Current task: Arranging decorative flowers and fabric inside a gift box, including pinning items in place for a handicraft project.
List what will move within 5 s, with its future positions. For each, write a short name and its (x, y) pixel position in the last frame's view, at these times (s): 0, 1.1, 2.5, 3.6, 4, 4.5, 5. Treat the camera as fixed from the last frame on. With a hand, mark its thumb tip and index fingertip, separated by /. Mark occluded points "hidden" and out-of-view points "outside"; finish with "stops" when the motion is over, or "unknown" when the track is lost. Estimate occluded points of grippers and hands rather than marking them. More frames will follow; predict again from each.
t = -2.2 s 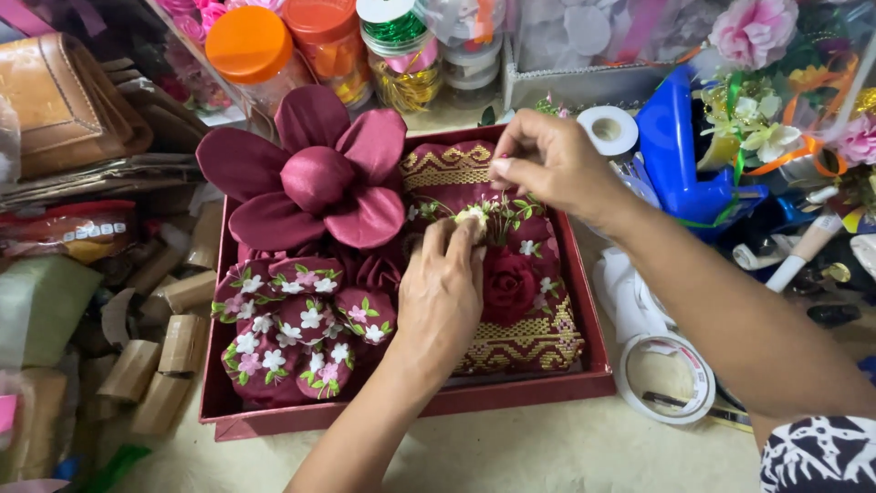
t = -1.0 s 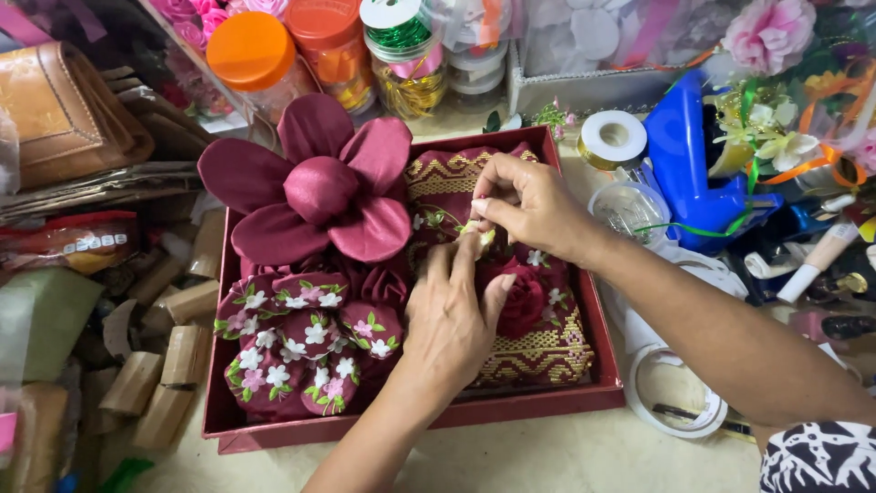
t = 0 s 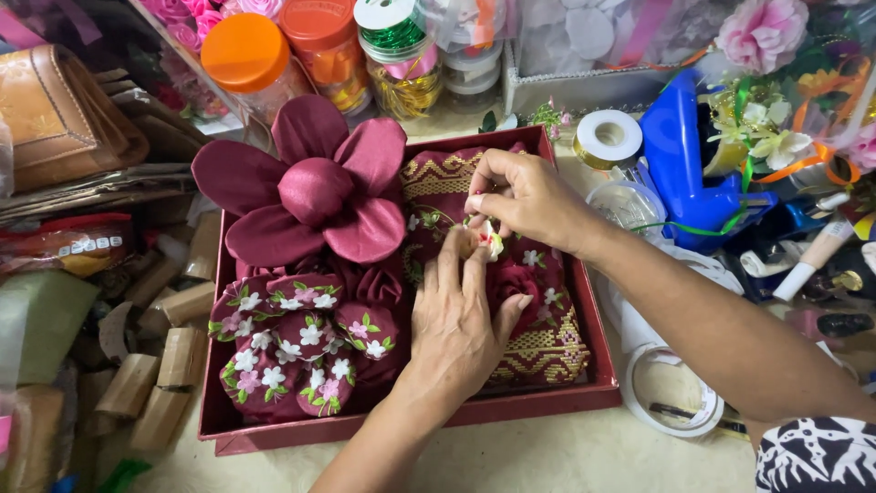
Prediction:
right hand: (472, 203)/(469, 197) (492, 209)/(495, 210) (472, 223)/(479, 221) (477, 229)/(477, 235) (474, 226)/(477, 225) (483, 235)/(476, 224) (488, 240)/(481, 237)

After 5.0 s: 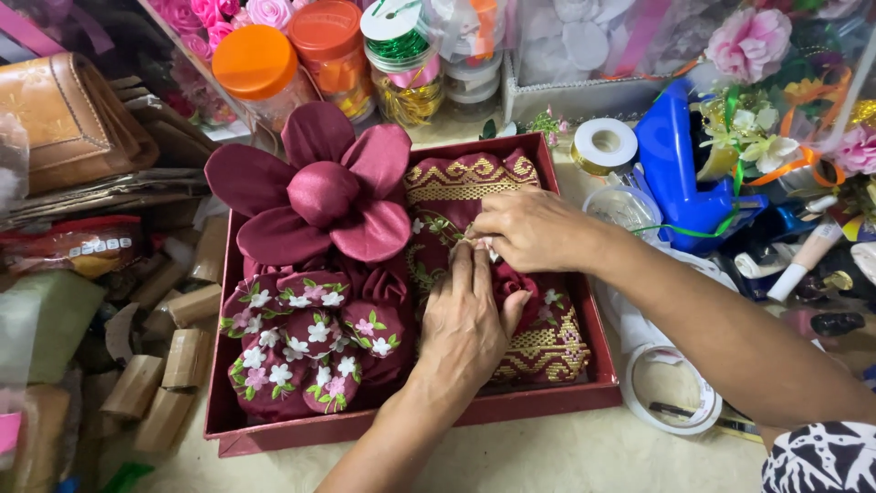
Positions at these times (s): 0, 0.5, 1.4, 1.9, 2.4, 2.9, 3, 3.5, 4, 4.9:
left hand: (528, 292)/(480, 247) (529, 292)/(478, 244) (501, 278)/(465, 231) (424, 281)/(422, 236) (413, 281)/(418, 242) (422, 298)/(423, 260) (426, 302)/(426, 264) (477, 312)/(482, 272) (455, 310)/(456, 295) (451, 315)/(456, 311)
right hand: (490, 242)/(483, 239) (495, 242)/(483, 238) (507, 242)/(482, 237) (519, 229)/(491, 217) (517, 263)/(496, 246) (500, 303)/(488, 294) (502, 307)/(486, 294) (573, 267)/(549, 247) (653, 207)/(630, 193) (630, 225)/(631, 230)

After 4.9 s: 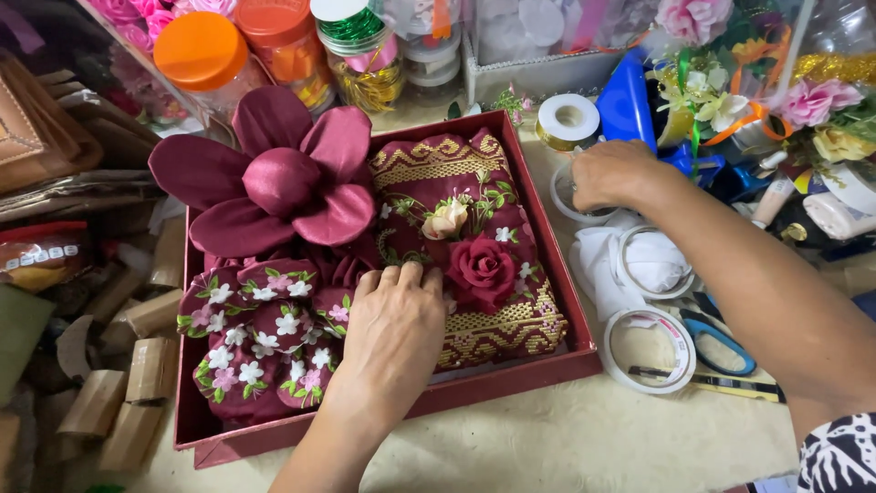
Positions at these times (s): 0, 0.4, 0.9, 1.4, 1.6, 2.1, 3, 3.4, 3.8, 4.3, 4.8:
left hand: (426, 297)/(431, 293) (427, 298)/(430, 290) (440, 297)/(431, 288) (438, 296)/(431, 285) (433, 295)/(430, 287) (435, 295)/(430, 286) (428, 296)/(430, 288) (431, 295)/(430, 286) (430, 296)/(430, 286) (518, 240)/(509, 218) (563, 168)/(565, 161)
right hand: (597, 195)/(598, 200) (604, 186)/(603, 188) (598, 180)/(607, 191) (599, 181)/(601, 187) (596, 183)/(601, 190) (601, 181)/(602, 188) (594, 200)/(603, 203) (608, 190)/(607, 192) (608, 187)/(609, 191) (606, 173)/(619, 185) (612, 179)/(614, 187)

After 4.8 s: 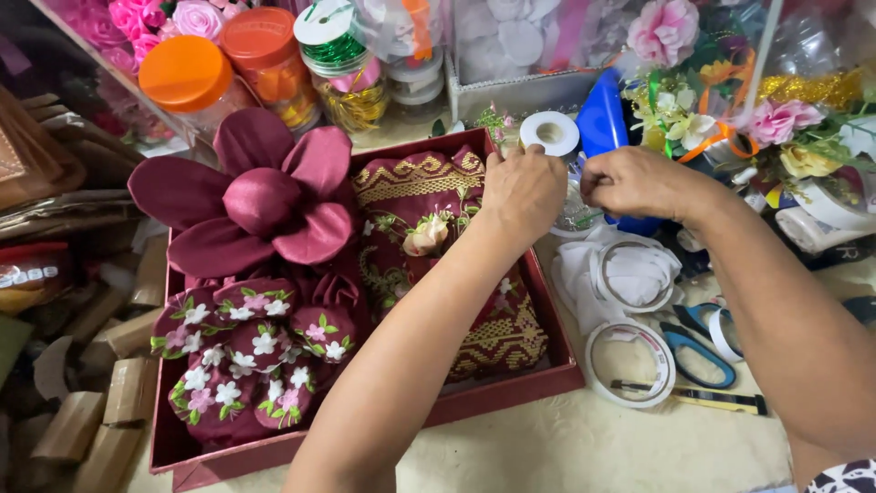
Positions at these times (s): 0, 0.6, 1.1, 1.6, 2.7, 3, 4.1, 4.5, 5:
thin metal pin: hidden hidden hidden (529, 199) (550, 269) (529, 273) (479, 318) (462, 333) (461, 333)
left hand: (543, 185)/(545, 178) (562, 186)/(550, 168) (528, 189)/(537, 191) (516, 204)/(512, 206) (407, 304)/(408, 312) (406, 294)/(408, 301) (400, 299)/(398, 307) (407, 301)/(409, 308) (409, 308)/(416, 318)
right hand: (590, 196)/(593, 204) (614, 196)/(610, 204) (581, 214)/(572, 219) (543, 202)/(544, 207) (570, 263)/(572, 265) (559, 267)/(560, 271) (480, 321)/(487, 324) stops

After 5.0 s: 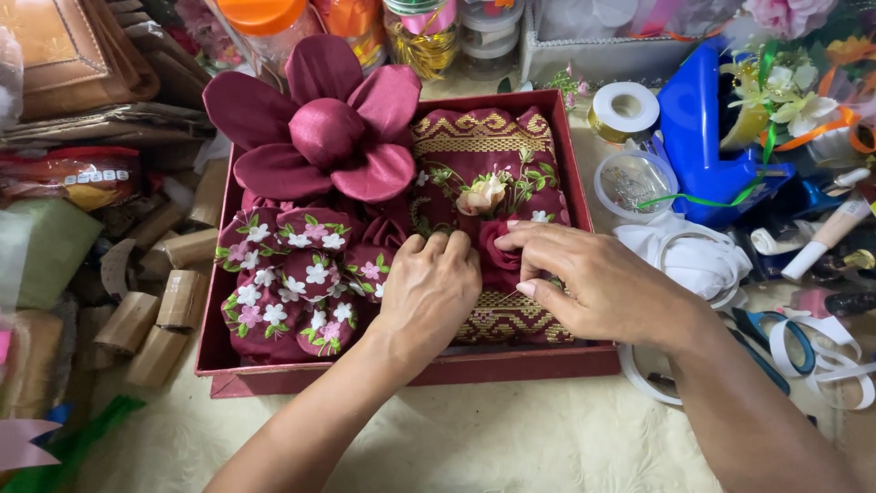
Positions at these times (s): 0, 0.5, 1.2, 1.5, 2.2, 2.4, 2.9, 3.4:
thin metal pin: (508, 294) (510, 296) (545, 241) hidden hidden hidden hidden hidden
left hand: (454, 265)/(460, 275) (460, 275)/(480, 224) (490, 288)/(444, 228) (494, 294)/(464, 240) (507, 303)/(491, 255) (508, 307)/(480, 241) (514, 319)/(481, 250) (509, 315)/(479, 250)
right hand: (526, 285)/(533, 291) (527, 289)/(535, 290) (565, 231)/(571, 234) (520, 210)/(530, 216) (490, 203)/(488, 207) (499, 202)/(486, 206) (490, 221)/(486, 225) (485, 233)/(475, 230)

